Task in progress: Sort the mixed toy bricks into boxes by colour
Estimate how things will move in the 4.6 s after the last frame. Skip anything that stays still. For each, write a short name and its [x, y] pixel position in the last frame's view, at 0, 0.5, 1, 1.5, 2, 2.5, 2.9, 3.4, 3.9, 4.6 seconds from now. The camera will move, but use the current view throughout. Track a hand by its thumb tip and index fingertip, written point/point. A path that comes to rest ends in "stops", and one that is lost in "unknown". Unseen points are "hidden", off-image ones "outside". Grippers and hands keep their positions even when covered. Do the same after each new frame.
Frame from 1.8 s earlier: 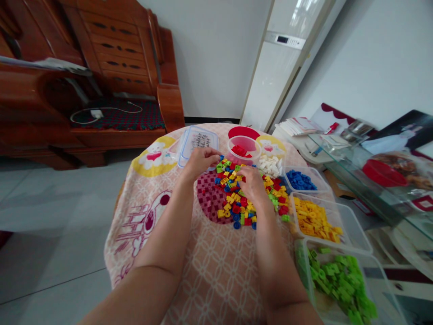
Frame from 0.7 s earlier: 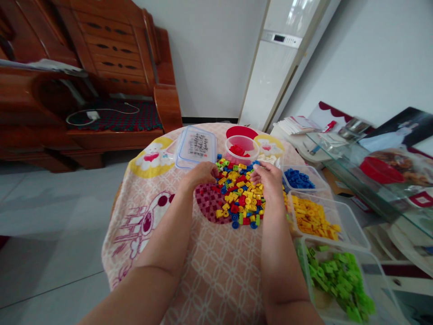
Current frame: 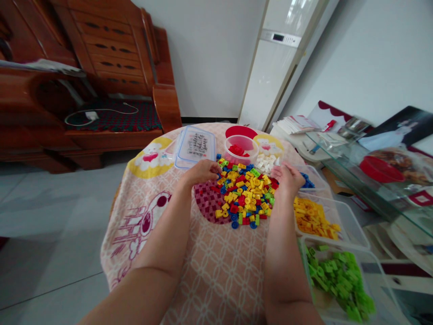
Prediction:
blue toy brick: hidden [235, 170] [287, 166] [298, 172] hidden hidden hidden hidden hidden hidden
blue toy brick: hidden hidden hidden hidden hidden [231, 165] [237, 169] [260, 170] [288, 174] hidden
left hand: [216, 178]/[221, 175] [236, 171]/[240, 165] [222, 188]/[222, 189] [223, 194]/[220, 190] [222, 187]/[223, 187] [229, 170]/[232, 166] [236, 171]/[238, 166] [242, 176]/[246, 172] [242, 175]/[246, 175] [239, 162]/[241, 150]
right hand: [281, 165]/[284, 161] [229, 175]/[228, 170] [281, 163]/[285, 161] [290, 167]/[300, 164] [269, 166]/[268, 163] [248, 171]/[246, 170] [246, 169]/[243, 169] [262, 164]/[262, 167] [295, 170]/[303, 166] [288, 168]/[290, 164]

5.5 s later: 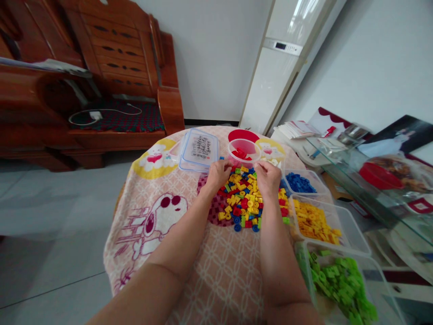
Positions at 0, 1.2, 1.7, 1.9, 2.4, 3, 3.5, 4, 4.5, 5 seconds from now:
red toy brick: hidden hidden hidden [232, 168] [247, 164] [245, 166] [249, 156] hidden hidden hidden
left hand: [229, 169]/[233, 168] [227, 170]/[232, 169] [227, 170]/[231, 169] [227, 170]/[232, 170] [244, 168]/[248, 165] [245, 170]/[244, 166] [247, 166]/[246, 152] [233, 173]/[235, 174] [224, 188]/[228, 187] [232, 189]/[236, 188]
right hand: [256, 164]/[252, 163] [240, 168]/[243, 165] [240, 169]/[242, 165] [240, 162]/[243, 157] [246, 167]/[248, 165] [246, 166]/[247, 167] [251, 155]/[255, 156] [264, 164]/[262, 164] [288, 174]/[287, 171] [277, 172]/[273, 170]

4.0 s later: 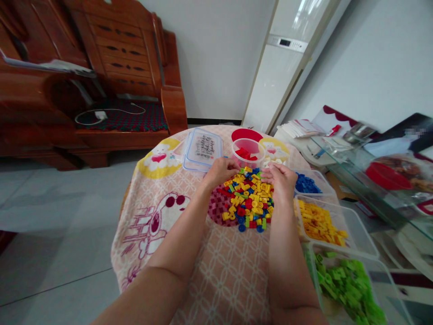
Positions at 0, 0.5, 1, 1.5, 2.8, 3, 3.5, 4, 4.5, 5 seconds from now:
red toy brick: hidden hidden hidden hidden hidden hidden [222, 185] [240, 157] hidden hidden
left hand: [237, 172]/[240, 173] [228, 187]/[232, 187] [236, 188]/[240, 187] [240, 189]/[239, 188] [232, 166]/[233, 163] [220, 184]/[220, 184] [221, 188]/[221, 187] [240, 161]/[239, 157] [248, 174]/[250, 172] [248, 208]/[252, 197]
right hand: [269, 164]/[267, 164] [293, 174]/[291, 170] [282, 171]/[278, 169] [279, 172]/[275, 171] stops

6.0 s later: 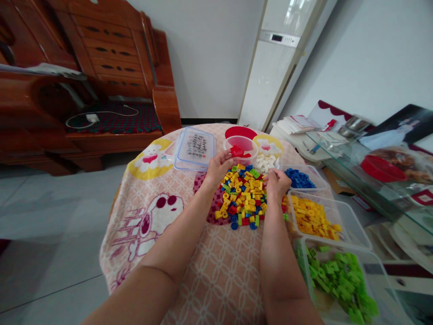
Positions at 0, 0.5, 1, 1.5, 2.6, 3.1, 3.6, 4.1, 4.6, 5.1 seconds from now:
left hand: [236, 160]/[234, 152] [234, 198]/[234, 192] [234, 207]/[238, 202] [240, 172]/[240, 169] [240, 177]/[244, 175] [240, 166]/[240, 163] [234, 156]/[232, 150] [222, 149]/[222, 148] [217, 146]/[217, 146] [217, 147]/[217, 147]
right hand: [270, 170]/[267, 169] [271, 170]/[267, 169] [272, 170]/[268, 168] [272, 170]/[268, 168] [273, 170]/[269, 169] [273, 170]/[269, 169] [256, 169]/[252, 171] [235, 233]/[226, 233] [233, 229]/[228, 213] [227, 221]/[219, 208]

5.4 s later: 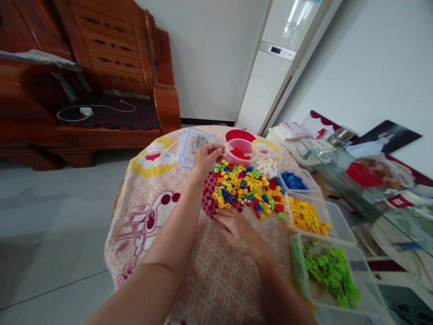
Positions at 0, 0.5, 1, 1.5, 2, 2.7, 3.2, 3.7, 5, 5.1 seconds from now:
blue toy brick: hidden [243, 185] [281, 176] [278, 179] [277, 179] hidden hidden hidden hidden hidden
blue toy brick: hidden hidden hidden hidden hidden hidden [242, 181] [264, 172] hidden hidden
left hand: [225, 149]/[224, 150] [227, 156]/[225, 155] [233, 166]/[236, 166] [238, 178]/[242, 176] [236, 159]/[234, 155] [229, 162]/[231, 158] [226, 161]/[228, 159] [224, 162]/[227, 161] stops
right hand: [218, 231]/[208, 222] [242, 187]/[235, 180] [278, 175]/[277, 168] [275, 178]/[276, 172] [274, 179]/[274, 173] [265, 174]/[260, 172] [241, 182]/[238, 179] [262, 174]/[261, 168] [230, 186]/[227, 190] [232, 186]/[228, 190]

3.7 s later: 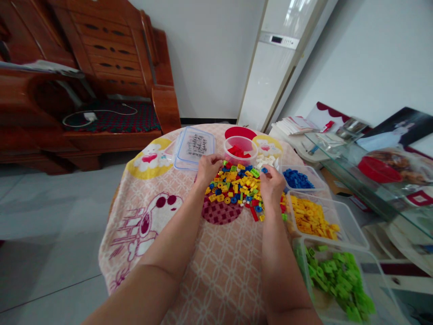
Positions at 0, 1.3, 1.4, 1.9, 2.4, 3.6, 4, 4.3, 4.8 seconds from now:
blue toy brick: hidden hidden hidden hidden hidden hidden hidden [218, 190] [259, 170]
right hand: [262, 173]/[261, 166] [229, 186]/[226, 191] [230, 186]/[227, 191] [227, 188]/[226, 188] [230, 188]/[227, 188] [242, 173]/[238, 174] [219, 192]/[214, 192] [219, 194]/[216, 192] [258, 171]/[261, 171]

